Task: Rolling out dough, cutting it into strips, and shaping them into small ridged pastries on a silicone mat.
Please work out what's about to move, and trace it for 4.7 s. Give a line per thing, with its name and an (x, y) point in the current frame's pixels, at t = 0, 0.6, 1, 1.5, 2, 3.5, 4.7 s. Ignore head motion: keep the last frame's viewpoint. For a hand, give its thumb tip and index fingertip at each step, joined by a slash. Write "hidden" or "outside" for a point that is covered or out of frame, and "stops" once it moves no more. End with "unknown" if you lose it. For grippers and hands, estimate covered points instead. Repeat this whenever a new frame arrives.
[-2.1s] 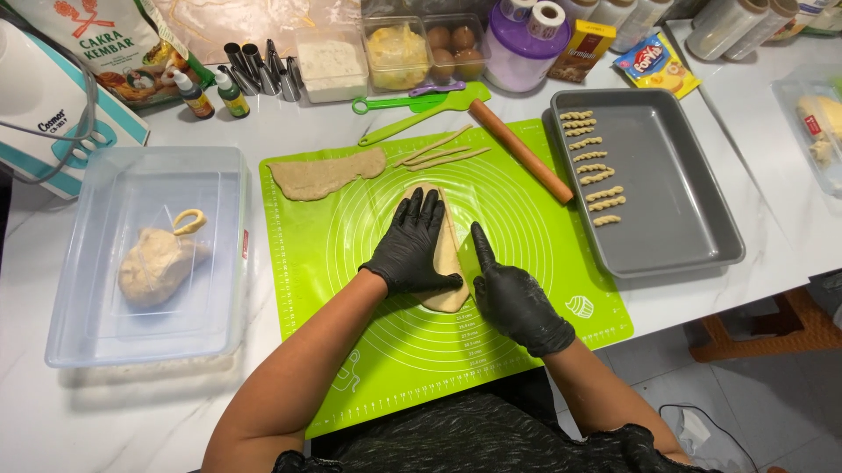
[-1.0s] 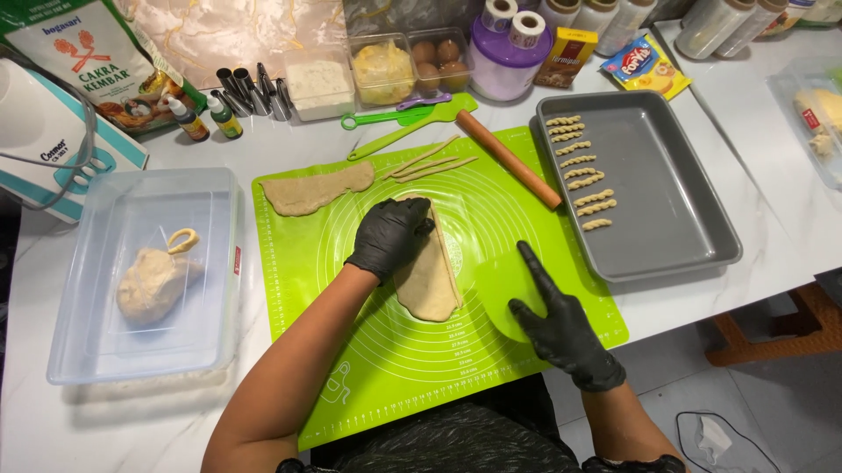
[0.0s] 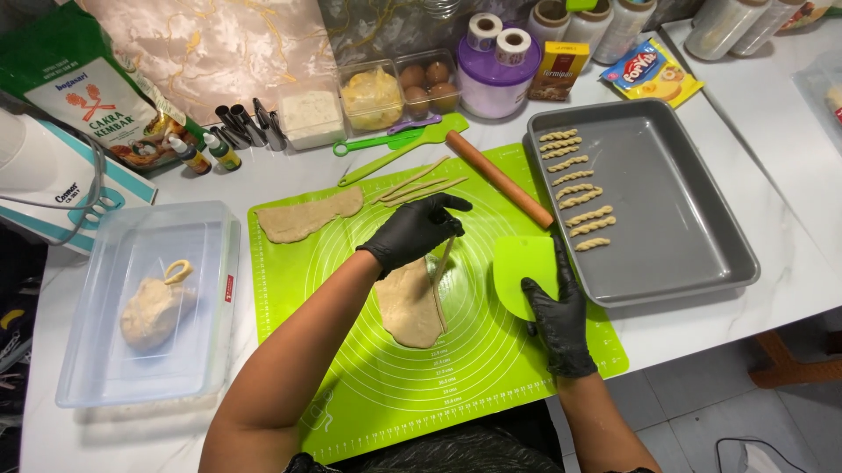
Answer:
green plastic dough scraper: (524, 275) (548, 270) (534, 271) (464, 262) (406, 233) (405, 230) (408, 269)
thin dough strip: (443, 260) (468, 162) (436, 186) stops
left hand: (456, 230)/(466, 213) (456, 163)/(458, 152) (386, 214)/(392, 205) (389, 234)/(394, 217) (406, 253)/(405, 223) stops
right hand: (514, 275)/(556, 237) (536, 280)/(580, 246) (529, 279)/(574, 244) (469, 272)/(482, 216) (414, 238)/(417, 188) (407, 241)/(411, 196) (426, 284)/(419, 228)

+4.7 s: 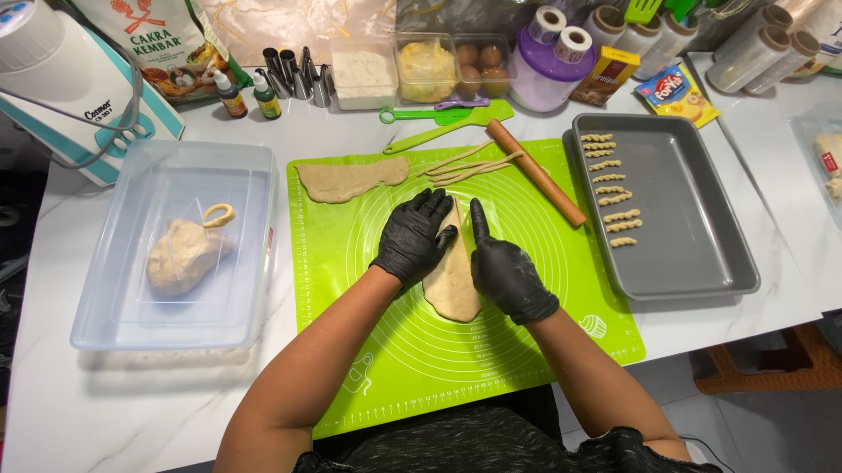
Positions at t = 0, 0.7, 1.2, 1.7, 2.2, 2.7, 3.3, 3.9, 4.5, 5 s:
green plastic dough scraper: (470, 242) (473, 255) (478, 271) (482, 277) (489, 296) (554, 289) (553, 242) (567, 246) stops
flat oblong dough sheet: (450, 265) (450, 265) (450, 265) (450, 265) (450, 265) (450, 265) (450, 265) (463, 262) (497, 308) (366, 316)
left hand: (454, 229)/(449, 201) (455, 229)/(450, 200) (456, 228)/(450, 200) (455, 228)/(450, 200) (455, 228)/(451, 199) (447, 219)/(448, 195) (441, 207)/(432, 186) (452, 217)/(454, 207) (450, 291)/(460, 279) (323, 233)/(318, 234)
right hand: (477, 259)/(477, 204) (467, 287)/(471, 240) (472, 305)/(477, 271) (478, 309)/(482, 275) (489, 320)/(494, 265) (550, 310)/(564, 248) (546, 253)/(567, 212) (480, 225)/(479, 191) (475, 349)/(440, 297) (363, 367)/(343, 334)

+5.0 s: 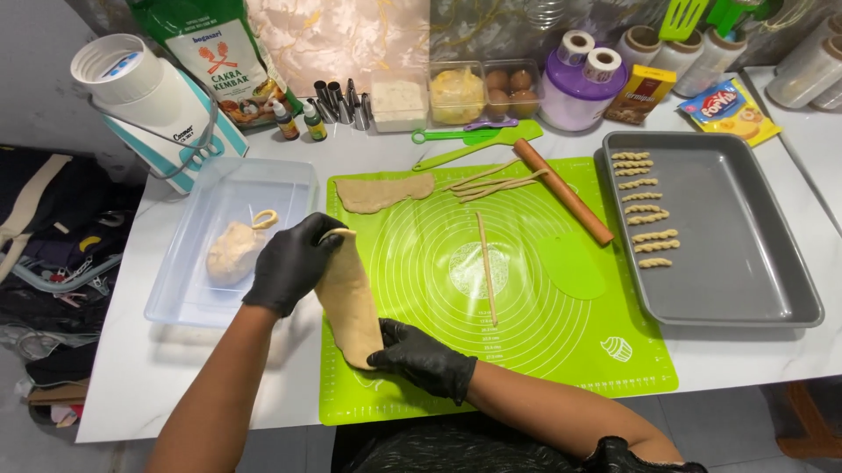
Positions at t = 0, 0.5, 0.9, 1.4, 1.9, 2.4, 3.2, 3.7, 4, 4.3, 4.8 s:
flat oblong dough sheet: (347, 297) (356, 291) (367, 278) stops
thin dough strip: (487, 267) (487, 267) (487, 267) (485, 272) (485, 272) (476, 267) (479, 273) (487, 274) (481, 257) (476, 242) (471, 245)
left hand: (341, 235)/(339, 237) (357, 226)/(358, 210) (372, 231)/(376, 215) (395, 227)/(395, 208) (493, 304)/(481, 270) (436, 275)/(432, 267) (421, 273)/(421, 262) (482, 325)/(490, 275) (485, 283)/(483, 241) (457, 255)/(461, 229) (411, 265)/(424, 256)
right hand: (368, 361)/(357, 331) (393, 389)/(381, 344) (476, 265)/(466, 236) (464, 223)/(469, 216) (476, 243)/(470, 224) (518, 260)/(515, 244) (538, 278)/(536, 258) (489, 316)/(484, 277) (482, 280)/(482, 241) (491, 248)/(484, 220) (509, 231)/(511, 228)

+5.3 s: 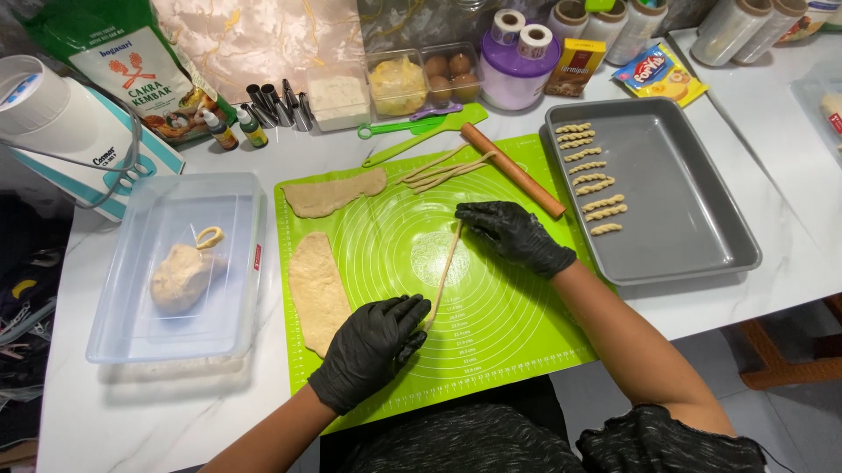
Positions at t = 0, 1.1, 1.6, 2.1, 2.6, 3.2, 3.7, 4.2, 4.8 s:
left hand: (421, 332)/(426, 301) (418, 332)/(433, 289) (434, 245)/(450, 216) (404, 276)/(409, 243) (398, 271)/(403, 247) (386, 261)/(394, 249) (374, 252)/(390, 229) (425, 293)/(430, 251) (397, 291)/(393, 251)
right hand: (469, 231)/(456, 215) (440, 254)/(417, 233) (447, 363)/(416, 339) (497, 355)/(465, 330) (510, 332)/(485, 320) (495, 310)/(497, 305) (486, 334)/(479, 301) (453, 338)/(468, 289) (475, 316)/(476, 269)

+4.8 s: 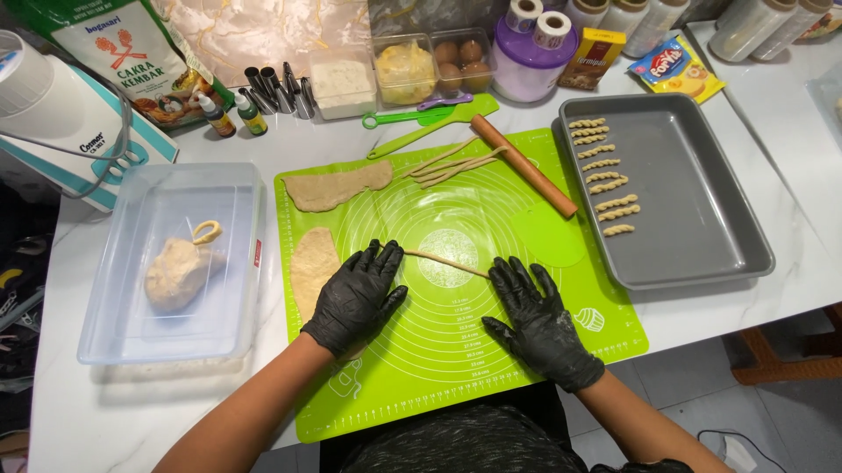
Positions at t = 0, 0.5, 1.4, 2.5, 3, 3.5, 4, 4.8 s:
thin dough strip: (446, 261) (452, 263) (455, 263) (448, 248) (443, 234) (420, 219) (419, 228) (416, 231)
left hand: (404, 293)/(399, 251) (407, 264)/(403, 224) (379, 262)/(387, 255) (439, 238)/(448, 228) (432, 222)/(438, 215) (399, 207)/(404, 199) (398, 223)/(394, 213) (398, 228)/(396, 223)
right hand: (483, 321)/(486, 272) (483, 335)/(496, 285) (520, 270)/(515, 263) (439, 223)/(447, 203) (463, 183)/(443, 182) (439, 221)/(436, 215) (430, 227)/(435, 206) (430, 233)/(434, 217)

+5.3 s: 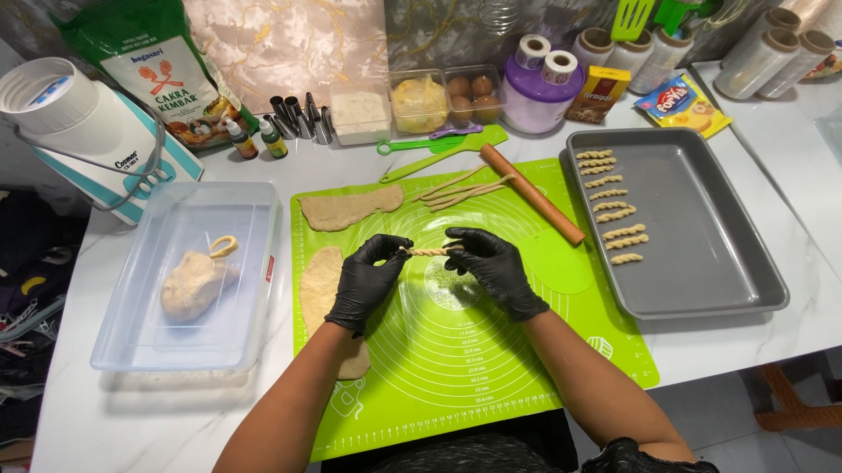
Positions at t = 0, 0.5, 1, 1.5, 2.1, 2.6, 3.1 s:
thin dough strip: (428, 251) (426, 251) (427, 253) (423, 251) (424, 252) (424, 253) (437, 287)
left hand: (410, 250)/(409, 244) (409, 249)/(408, 243) (402, 249)/(405, 241) (407, 247)/(405, 246) (408, 249)/(405, 245) (408, 252)/(402, 248) (438, 269)/(444, 260)
right hand: (446, 251)/(449, 232) (444, 252)/(449, 235) (447, 255)/(449, 241) (444, 253)/(446, 241) (442, 256)/(446, 244) (445, 259)/(447, 247) (442, 323)/(435, 312)

